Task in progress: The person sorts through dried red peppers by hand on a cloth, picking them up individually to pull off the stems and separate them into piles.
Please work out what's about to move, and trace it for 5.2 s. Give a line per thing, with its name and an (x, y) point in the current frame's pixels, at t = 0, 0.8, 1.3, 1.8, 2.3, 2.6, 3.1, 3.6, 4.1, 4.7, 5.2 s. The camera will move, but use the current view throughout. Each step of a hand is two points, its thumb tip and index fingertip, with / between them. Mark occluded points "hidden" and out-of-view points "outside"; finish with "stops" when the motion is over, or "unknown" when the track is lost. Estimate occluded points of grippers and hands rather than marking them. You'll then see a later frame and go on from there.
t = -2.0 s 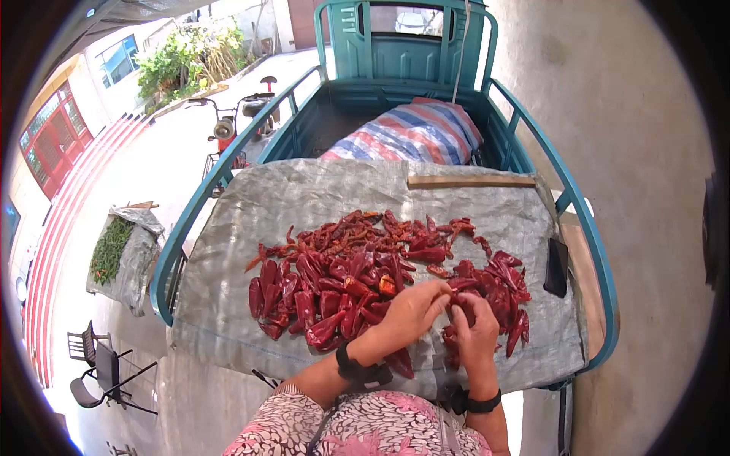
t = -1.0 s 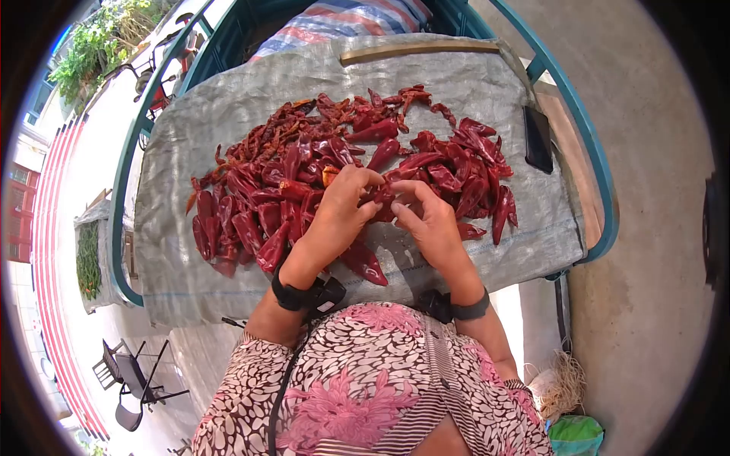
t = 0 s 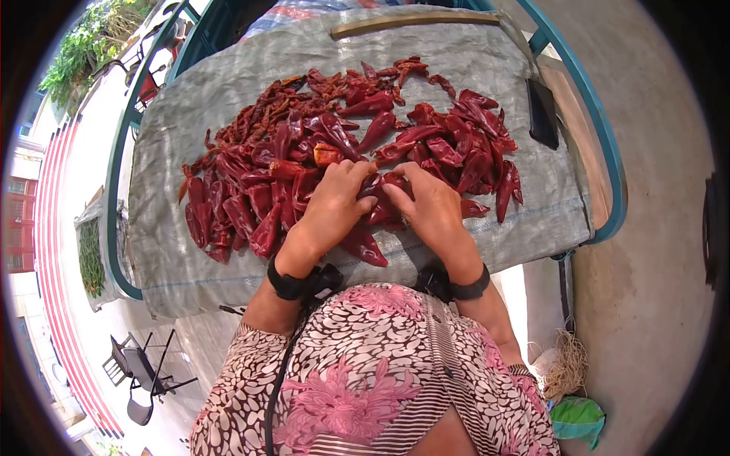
red pepper with yellow-orange end: (327, 154) hidden hidden hidden (374, 165) (401, 151) (409, 137) stops
long dark red dried pepper: hidden (327, 123) (327, 123) (327, 123) (327, 123) (327, 123) (335, 124) (375, 127) (391, 166) (420, 151) (420, 151)
left hand: (368, 199)/(374, 169) (365, 166)/(367, 146) (352, 154)/(360, 139) (341, 172)/(350, 154) (355, 180)/(359, 155) (350, 157)/(350, 136) (318, 127)/(321, 111) (371, 146)/(362, 129) (346, 179)/(347, 164) (319, 142)/(327, 125) (355, 160)/(357, 148)
right hand: (389, 185)/(402, 172) (406, 175)/(410, 176) (419, 162)/(423, 151) (437, 149)/(444, 136) (397, 177)/(409, 144) (418, 170)/(422, 152) (419, 174)/(428, 148) (395, 179)/(408, 148) (421, 174)/(421, 161) (451, 165)/(461, 139) (409, 178)/(408, 167)

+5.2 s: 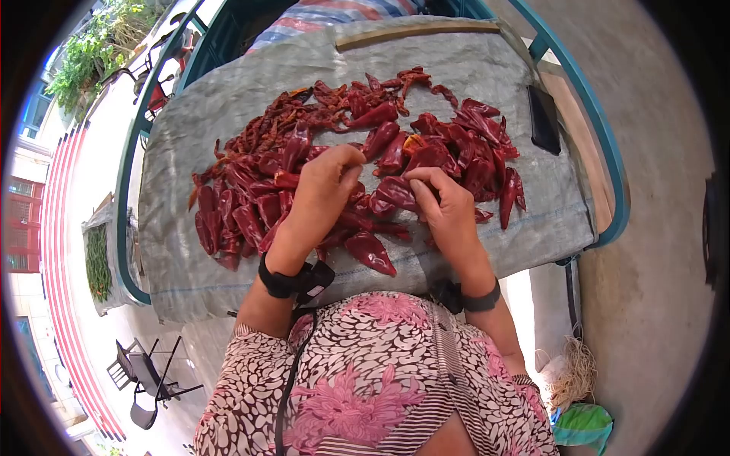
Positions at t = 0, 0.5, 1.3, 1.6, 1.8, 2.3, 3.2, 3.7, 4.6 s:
broad tapered dried red pepper: (371, 252) (371, 252) (380, 236) (391, 211) (424, 178) hidden hidden hidden hidden
short glossy dried red pepper: (396, 194) (381, 204) hidden hidden hidden hidden hidden hidden hidden
left hand: (360, 170)/(362, 158) (349, 205)/(363, 193) (351, 251)/(363, 241) (362, 228)/(361, 213) (346, 230)/(355, 207) (381, 249)/(378, 239) (312, 211)/(308, 194) (347, 218)/(342, 206) (339, 203)/(333, 196)
right hand: (413, 186)/(411, 176) (403, 209)/(386, 193) (406, 218)/(401, 204) (414, 229)/(413, 213) (438, 203)/(441, 181) (387, 237)/(386, 215) (344, 181)/(345, 162) (378, 178)/(388, 163) (377, 157)/(381, 143)

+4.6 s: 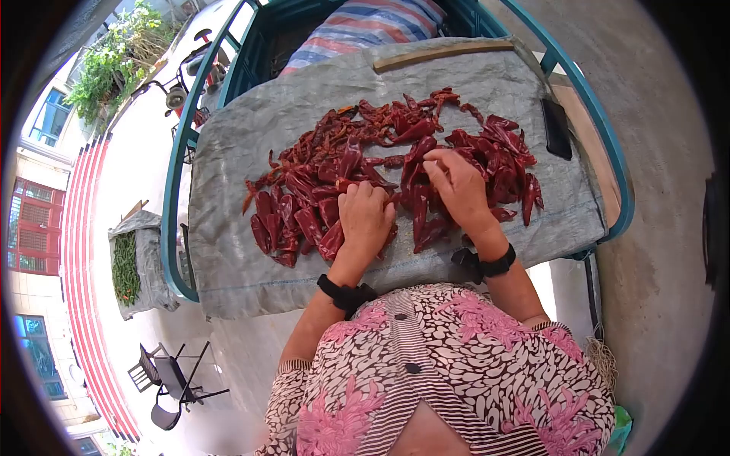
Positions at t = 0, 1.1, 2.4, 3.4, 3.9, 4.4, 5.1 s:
wide dried red pepper: hidden (389, 192) (378, 204) (384, 198) (412, 187) hidden hidden
left hand: (391, 206)/(386, 200) (383, 199)/(383, 178) (383, 244)/(371, 238) (387, 229)/(393, 215) (370, 214)/(360, 208) (384, 199)/(382, 189) (392, 202)/(399, 183)
right hand: (426, 166)/(428, 156) (394, 195)/(391, 172) (412, 181)/(417, 168) (392, 193)/(393, 181) (426, 163)/(430, 157) (400, 184)/(404, 181) (419, 158)/(421, 151)

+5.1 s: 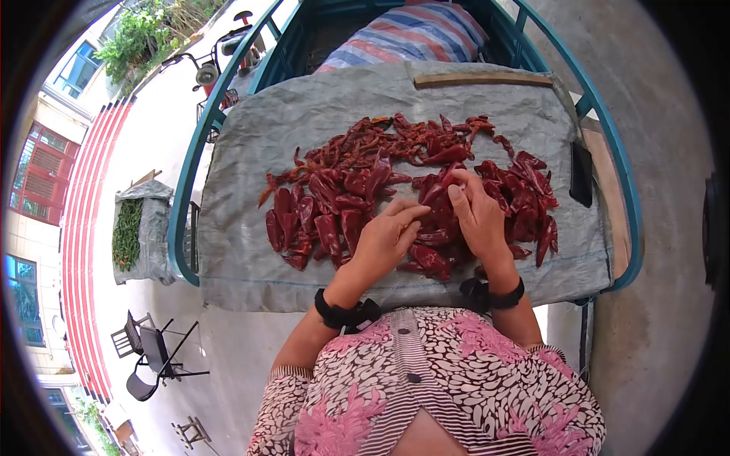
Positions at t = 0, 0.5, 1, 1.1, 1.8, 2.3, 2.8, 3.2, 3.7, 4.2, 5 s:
pointed dark red dried pepper: hidden hidden hidden hidden hidden hidden hidden hidden (361, 172) (374, 200) (396, 175)
left hand: (416, 225)/(427, 207) (388, 218)/(389, 201) (404, 229)/(405, 202) (410, 249)/(419, 224) (389, 169)/(394, 165) (417, 228)/(420, 214) (391, 186)/(389, 173) (381, 176)/(382, 170) (360, 181)/(360, 168) (366, 196)/(372, 184) (345, 206)/(352, 194)
right hand: (452, 187)/(454, 178) (440, 206)/(440, 194) (444, 211)/(449, 192) (435, 207)/(438, 194) (426, 236)/(428, 220) (425, 207)/(425, 203) (439, 206)/(443, 199) (414, 207)/(421, 191) (433, 203)/(437, 189) (396, 209)/(397, 187) (390, 221)/(391, 204)

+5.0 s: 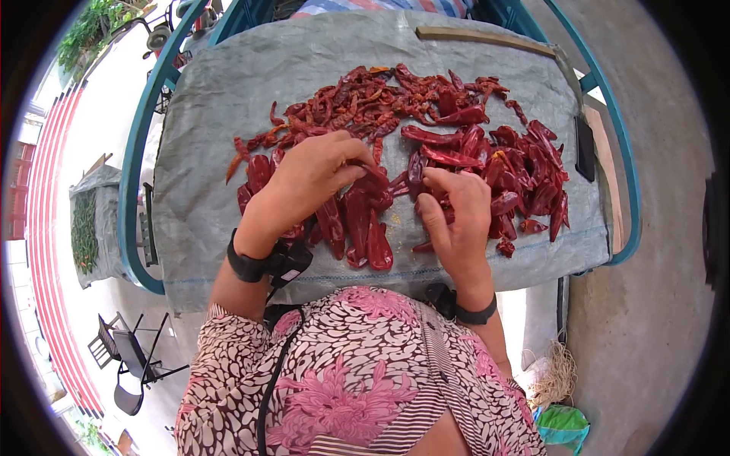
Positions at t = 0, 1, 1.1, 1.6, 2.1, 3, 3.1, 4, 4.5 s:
blunt dark red dried pepper: hidden (359, 149) (357, 160) (406, 158) (411, 155) hidden hidden hidden hidden
flat dark red dried pepper: hidden hidden hidden hidden hidden hidden hidden (391, 218) (407, 197)
left hand: (355, 177)/(365, 161) (347, 169)/(348, 152) (353, 174)/(359, 154) (356, 150)/(367, 130) (344, 153)/(362, 132) (372, 173)/(377, 135) (371, 183)/(380, 145) (396, 187)/(393, 171) (400, 186)/(394, 180)
right hand: (423, 197)/(429, 176) (437, 182)/(440, 163) (425, 187)/(434, 162) (412, 186)/(423, 158) (425, 184)/(438, 156) (429, 178)/(446, 151) (429, 179)/(451, 149) (432, 184)/(443, 159) (418, 199)/(434, 168)

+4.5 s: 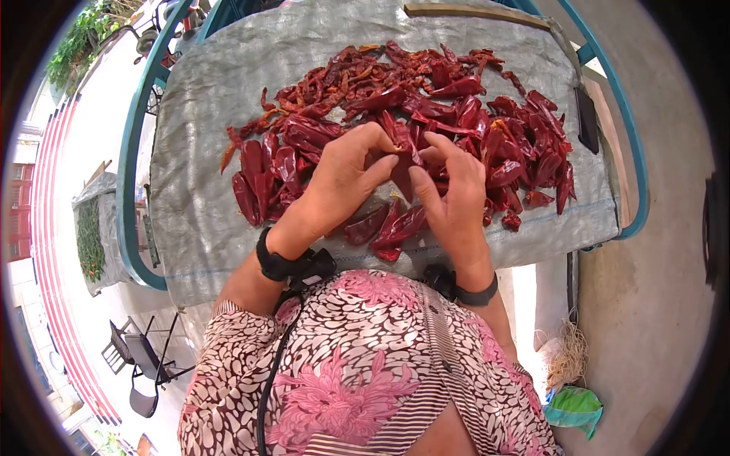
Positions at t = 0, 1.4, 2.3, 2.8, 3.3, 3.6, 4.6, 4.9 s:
bright red teardrop-shaped pepper: (400, 229) (400, 229) (404, 225) (393, 196) (398, 201) (351, 234) stops
large wrinkled dried red pepper: hidden hidden hidden (312, 137) (312, 137) (312, 137) (328, 156) (372, 161)
left hand: (394, 159)/(388, 153) (367, 226)/(357, 199) (375, 222)/(402, 209) (361, 195)/(368, 179) (373, 187)/(383, 162) (383, 187)/(399, 163) (301, 154)/(315, 133) (355, 169)/(351, 134)
right hand: (414, 171)/(428, 137) (421, 159)/(439, 127) (449, 158)/(464, 134) (411, 193)/(418, 166) (454, 159)/(450, 149) (421, 181)/(428, 160) (405, 190)/(421, 154) (392, 189)/(397, 150)

